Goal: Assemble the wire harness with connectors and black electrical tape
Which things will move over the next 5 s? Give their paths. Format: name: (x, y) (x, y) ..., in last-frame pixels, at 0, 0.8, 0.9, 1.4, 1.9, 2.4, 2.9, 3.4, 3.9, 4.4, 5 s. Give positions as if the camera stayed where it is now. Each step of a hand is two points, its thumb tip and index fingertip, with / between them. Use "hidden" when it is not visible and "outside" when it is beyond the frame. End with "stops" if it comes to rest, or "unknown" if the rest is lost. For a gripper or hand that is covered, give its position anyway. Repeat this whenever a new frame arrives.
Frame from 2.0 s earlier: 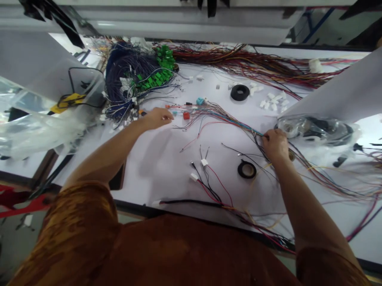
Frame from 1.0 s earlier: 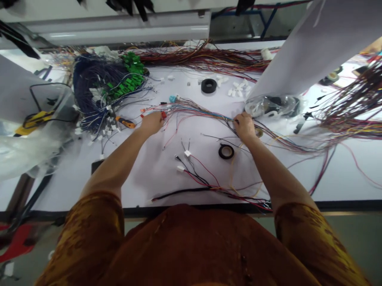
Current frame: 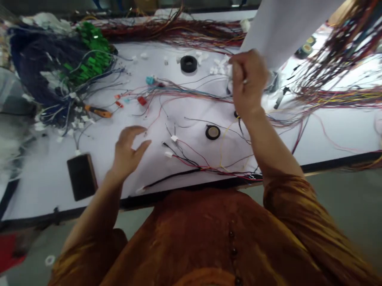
wire harness with white connectors: (202, 168) (190, 173) (190, 170) (195, 167) (189, 167) (184, 172) (187, 171) (189, 172) (193, 170) stops
left hand: (151, 141)/(148, 130) (165, 171)/(166, 160) (156, 160)/(160, 156) (161, 147)/(168, 144) (168, 158)/(169, 154) (166, 159)/(169, 161) (167, 166)/(165, 165) (169, 166)/(169, 165) stops
right hand: (218, 77)/(215, 79) (172, 152)/(172, 156) (172, 159)/(173, 161) (175, 154)/(167, 144) (161, 145)/(160, 146) (170, 160)/(167, 156) (177, 160)/(174, 163) (175, 163)/(175, 164) (180, 163)/(182, 167) stops

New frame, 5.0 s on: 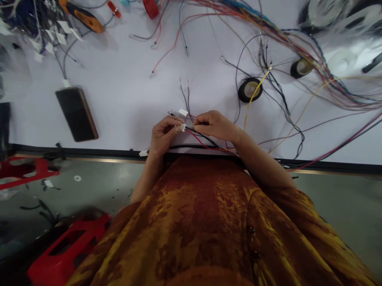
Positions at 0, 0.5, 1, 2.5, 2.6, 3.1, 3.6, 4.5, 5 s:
right hand: (195, 128)/(197, 133) (193, 128)/(196, 134) (193, 131)/(194, 136) (188, 125)/(189, 130) stops

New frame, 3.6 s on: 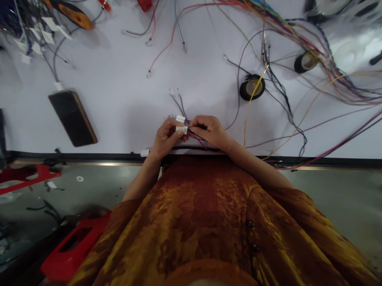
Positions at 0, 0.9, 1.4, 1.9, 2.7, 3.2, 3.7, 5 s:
black electrical tape roll: (252, 87) (252, 87) (252, 87) (252, 87) (253, 87) (209, 120) (206, 127) (196, 121)
wire harness with white connectors: (204, 141) (204, 141) (203, 142) (205, 142) (211, 136) (199, 139) (192, 142) (197, 137)
left hand: (184, 132)/(182, 129) (181, 131)/(178, 128) (184, 132)/(182, 129) (183, 131)/(181, 128) (170, 119)/(170, 114) (185, 133)/(182, 124) (178, 132)/(175, 127) (179, 130)/(177, 120)
right hand: (190, 128)/(190, 132) (190, 126)/(192, 133) (189, 127)/(191, 134) (190, 128)/(191, 133) (259, 86)/(265, 86) (216, 109)/(215, 103) (202, 116)/(203, 116) (191, 105)/(195, 116)

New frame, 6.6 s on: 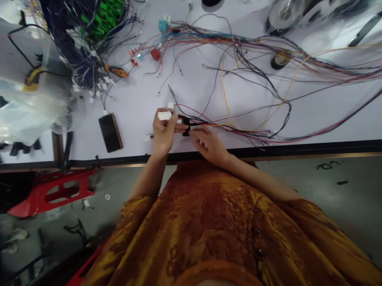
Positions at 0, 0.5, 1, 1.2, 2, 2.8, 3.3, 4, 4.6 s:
black electrical tape roll: (186, 126) (192, 121) (215, 121) (215, 121) (191, 123) (219, 118) (217, 119) (201, 119) (190, 118)
wire harness with white connectors: (202, 125) (202, 130) (206, 133) (205, 131) (205, 127) (209, 128) (206, 125) (208, 125) (204, 122)
left hand: (179, 113)/(175, 111) (192, 140)/(194, 142) (198, 126)/(198, 121) (197, 117)/(198, 121) (204, 137)/(210, 135) (203, 122)/(205, 119) (202, 112)/(198, 115) (205, 122)/(207, 125) (198, 132)/(200, 132)
right hand: (194, 138)/(189, 130) (192, 119)/(191, 117) (214, 121)/(213, 113) (214, 119)/(214, 108) (194, 118)/(200, 116) (217, 118)/(219, 108) (215, 121)/(217, 108) (199, 135)/(199, 142) (205, 115)/(204, 118)

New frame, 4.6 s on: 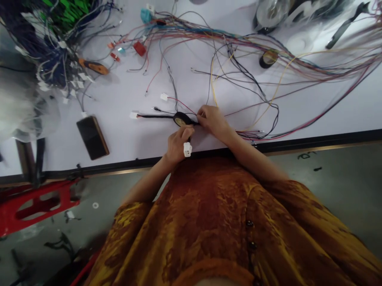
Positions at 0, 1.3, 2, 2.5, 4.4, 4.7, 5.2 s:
black electrical tape roll: (182, 120) (209, 112) (194, 119) (183, 125) (206, 125) (253, 78) (253, 78)
wire harness with white connectors: (197, 123) (200, 121) (199, 124) (200, 124) (198, 127) (198, 128) (194, 134)
left hand: (191, 134)/(193, 133) (195, 118)/(193, 118) (198, 117)/(197, 120) (198, 131)/(199, 131) (196, 125)/(192, 122) (196, 128)/(193, 129) (185, 137)/(186, 133)
right hand: (198, 116)/(196, 118) (209, 106)/(209, 101) (199, 128)/(193, 121) (198, 105)/(197, 106) (206, 113)/(210, 112) (203, 123)/(202, 117) (194, 135)/(192, 134)

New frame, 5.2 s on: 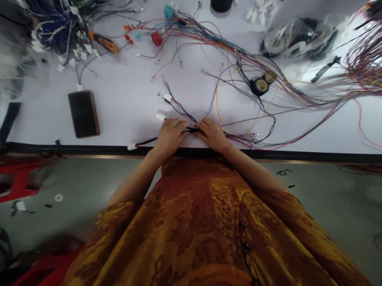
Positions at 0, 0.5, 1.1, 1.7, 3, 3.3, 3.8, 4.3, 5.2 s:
wire harness with white connectors: (195, 130) (198, 130) (197, 131) (205, 130) (208, 132) (207, 131) (196, 127) (180, 123) (174, 123)
left hand: (187, 131)/(188, 127) (187, 133)/(187, 130) (186, 133)/(187, 131) (200, 128)/(203, 130) (202, 118)/(209, 111) (202, 117)/(207, 109) (167, 102)/(178, 104) (150, 109)/(160, 116) (152, 117)/(157, 114)
right hand: (194, 131)/(192, 130) (205, 127)/(204, 129) (246, 69)/(238, 89) (217, 113)/(218, 114) (254, 102)/(240, 101) (300, 82)/(283, 81) (190, 92)/(188, 98) (160, 107)/(162, 110) (163, 116)/(166, 120)

